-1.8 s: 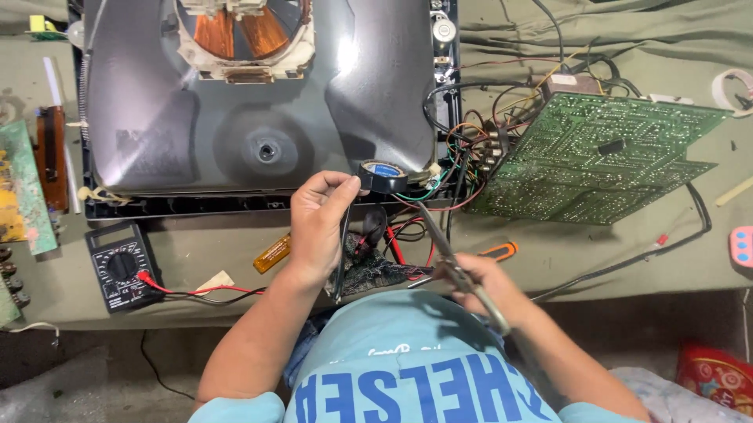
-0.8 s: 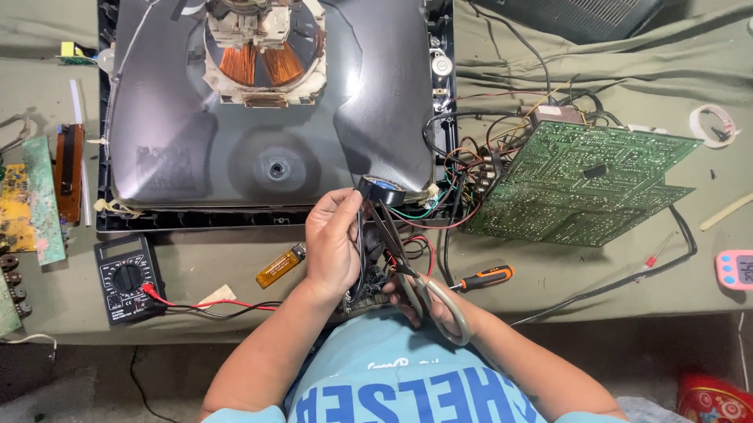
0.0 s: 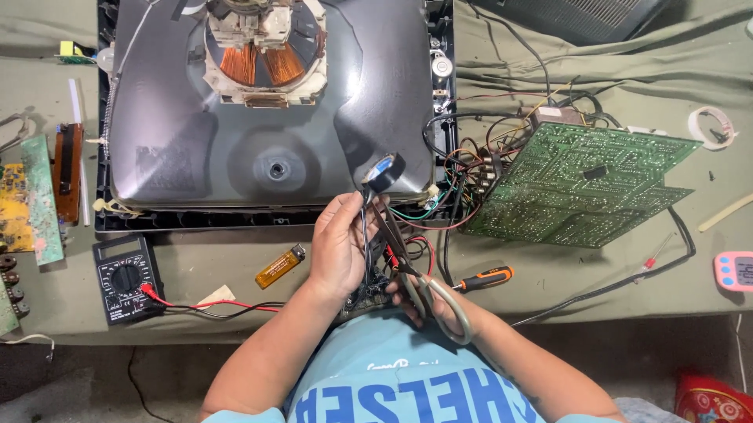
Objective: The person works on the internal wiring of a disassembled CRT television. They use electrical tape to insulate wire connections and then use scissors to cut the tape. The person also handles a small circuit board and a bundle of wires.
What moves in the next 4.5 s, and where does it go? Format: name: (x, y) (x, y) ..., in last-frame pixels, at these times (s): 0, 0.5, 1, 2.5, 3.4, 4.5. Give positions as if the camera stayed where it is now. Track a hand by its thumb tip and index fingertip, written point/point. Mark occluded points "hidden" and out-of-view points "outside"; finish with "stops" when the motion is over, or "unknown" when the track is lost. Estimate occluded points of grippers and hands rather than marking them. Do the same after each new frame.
roll of black electrical tape: (384, 172) (376, 176) (389, 182) (393, 211) (399, 189) (413, 204)
left hand: (359, 193)/(364, 197) (365, 198)/(367, 202) (367, 199)/(369, 204) (369, 211)/(364, 220) (365, 210)/(363, 219) (369, 216)/(367, 225)
right hand: (444, 307)/(393, 293) (444, 306)/(396, 295) (445, 306)/(393, 293) (456, 307)/(395, 297) (448, 304)/(391, 296) (450, 306)/(409, 312)

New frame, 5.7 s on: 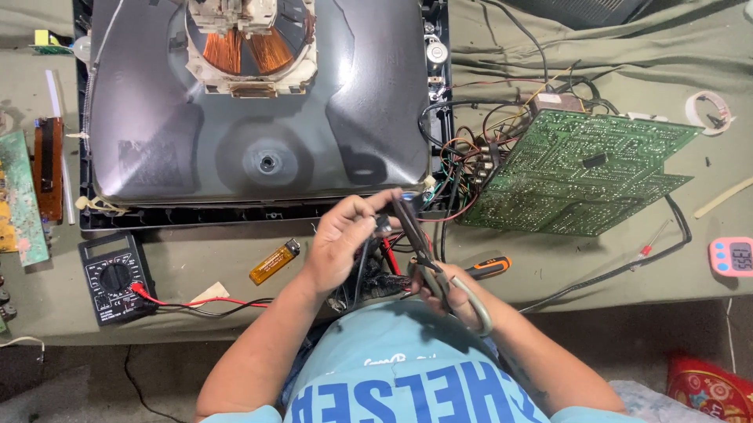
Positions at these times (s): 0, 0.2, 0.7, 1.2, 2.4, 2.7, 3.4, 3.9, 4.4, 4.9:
roll of black electrical tape: (411, 202) (396, 212) (358, 238) (321, 264) stops
large grey-handled scissors: (435, 270) (453, 258) (439, 252) (451, 272) stops
small green circuit board with black wires: (353, 280) (336, 272) (342, 271) (371, 275) (397, 256) (399, 262) (413, 258) (412, 252) (413, 256) (418, 267)
left hand: (375, 218)/(372, 226) (341, 200)/(341, 209) (347, 201)/(348, 202) (391, 235)/(394, 224) (402, 246)/(405, 247) (403, 258)/(406, 251) (413, 265)/(414, 260) (412, 250)/(417, 247) (409, 254)/(414, 265) (415, 261)/(422, 270)
right hand: (468, 300)/(414, 291) (449, 302)/(452, 269) (450, 266)/(450, 242) (425, 237)/(429, 217) (412, 240)/(414, 233) (417, 238)/(419, 217) (421, 252)/(419, 251) (419, 240)/(420, 241) (419, 245)/(419, 248) (424, 263)/(421, 261)

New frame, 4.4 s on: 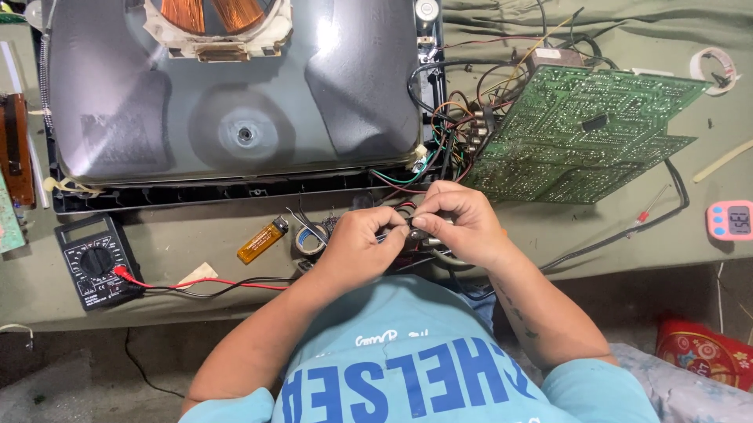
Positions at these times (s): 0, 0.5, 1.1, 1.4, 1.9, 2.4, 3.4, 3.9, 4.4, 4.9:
small green circuit board with black wires: (406, 230) (411, 241) (410, 239) (391, 236) (394, 218) (396, 217) (394, 257) (388, 223) (392, 222) (364, 269)
left hand: (402, 228)/(407, 239) (409, 235)/(415, 244) (410, 240)/(417, 248) (396, 220)/(403, 230) (388, 220)/(391, 213) (391, 223)/(393, 216) (404, 251)/(404, 260) (391, 220)/(396, 222) (399, 220)/(400, 229) (398, 230)/(401, 243)
right hand: (412, 218)/(413, 221) (417, 237)/(414, 234) (422, 246)/(415, 239) (425, 262)/(429, 208) (400, 237)/(404, 217) (394, 222)/(402, 223) (405, 198)/(411, 207) (408, 240)/(401, 200) (405, 223)/(403, 210) (406, 236)/(399, 225)

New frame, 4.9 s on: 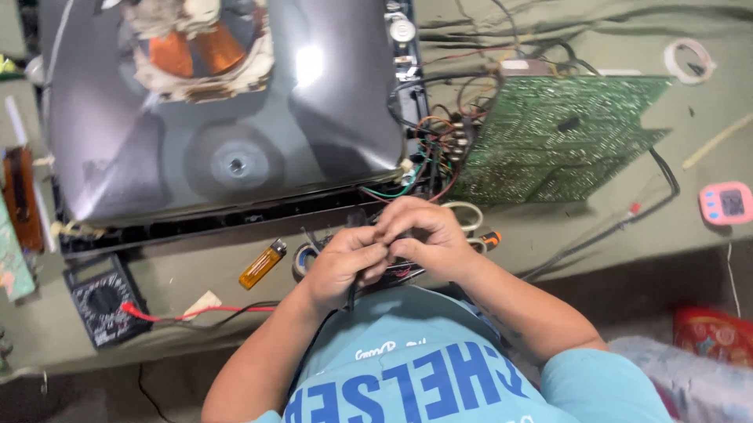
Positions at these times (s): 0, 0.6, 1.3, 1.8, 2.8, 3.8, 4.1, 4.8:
small green circuit board with black wires: (355, 284) (400, 233) (396, 244) (379, 267) (346, 291) (348, 289) (349, 287) (339, 281)
left hand: (387, 244)/(391, 257) (393, 240)/(382, 264) (395, 241)/(385, 259) (396, 256)/(393, 247) (366, 213)/(361, 207) (361, 210)/(360, 206) (366, 208)/(361, 206) (339, 290)/(319, 267)
right hand: (391, 249)/(384, 240) (413, 222)/(403, 226) (408, 219)/(399, 239) (430, 215)/(415, 231) (468, 278)/(473, 251) (430, 285)/(442, 260) (435, 285)/(444, 262) (371, 294)/(365, 269)

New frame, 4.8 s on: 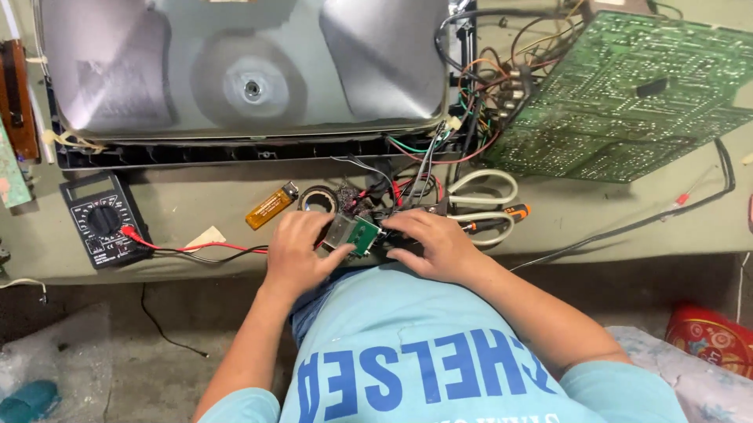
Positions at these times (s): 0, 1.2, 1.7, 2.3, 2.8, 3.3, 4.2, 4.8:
small green circuit board with black wires: (353, 234) (366, 231) (379, 213) (395, 229) (392, 205) (381, 211) (273, 210) (306, 214)
dark patterned rag: (349, 200) (349, 200) (349, 200) (349, 200) (349, 200) (349, 200) (349, 200) (364, 226)
left hand: (352, 243)/(333, 216) (349, 207)/(357, 210) (364, 228)/(363, 195) (377, 259)/(385, 241) (379, 240)/(407, 227) (381, 229)/(347, 185) (270, 204)/(263, 186) (307, 208)/(304, 187)
right hand: (387, 251)/(384, 224) (386, 236)/(382, 221) (398, 225)/(397, 216) (426, 222)/(421, 228) (409, 220)/(410, 226) (412, 211)/(395, 192) (399, 201)/(400, 195) (360, 229)/(368, 228)

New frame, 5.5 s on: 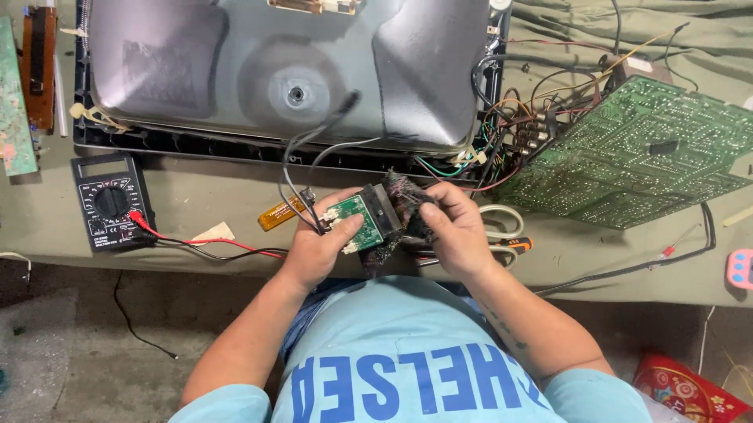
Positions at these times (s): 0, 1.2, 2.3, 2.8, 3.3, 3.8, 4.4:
small green circuit board with black wires: (360, 220) (379, 234) (383, 234) (381, 226) (388, 231) (394, 235) (397, 235)
dark patterned rag: (400, 211) (422, 227) (416, 216) (407, 210) (415, 217) (417, 223) (417, 246)
left hand: (363, 219)/(360, 190) (389, 228)/(385, 203) (393, 228)/(398, 199) (389, 222)/(390, 197) (398, 232)/(399, 220) (389, 243)/(399, 239) (395, 236)/(389, 219)
right hand: (427, 205)/(426, 201) (414, 231)/(411, 222) (413, 223)/(423, 220) (409, 230)/(418, 225) (416, 230)/(425, 211) (428, 235)/(429, 223) (419, 225)/(418, 221)

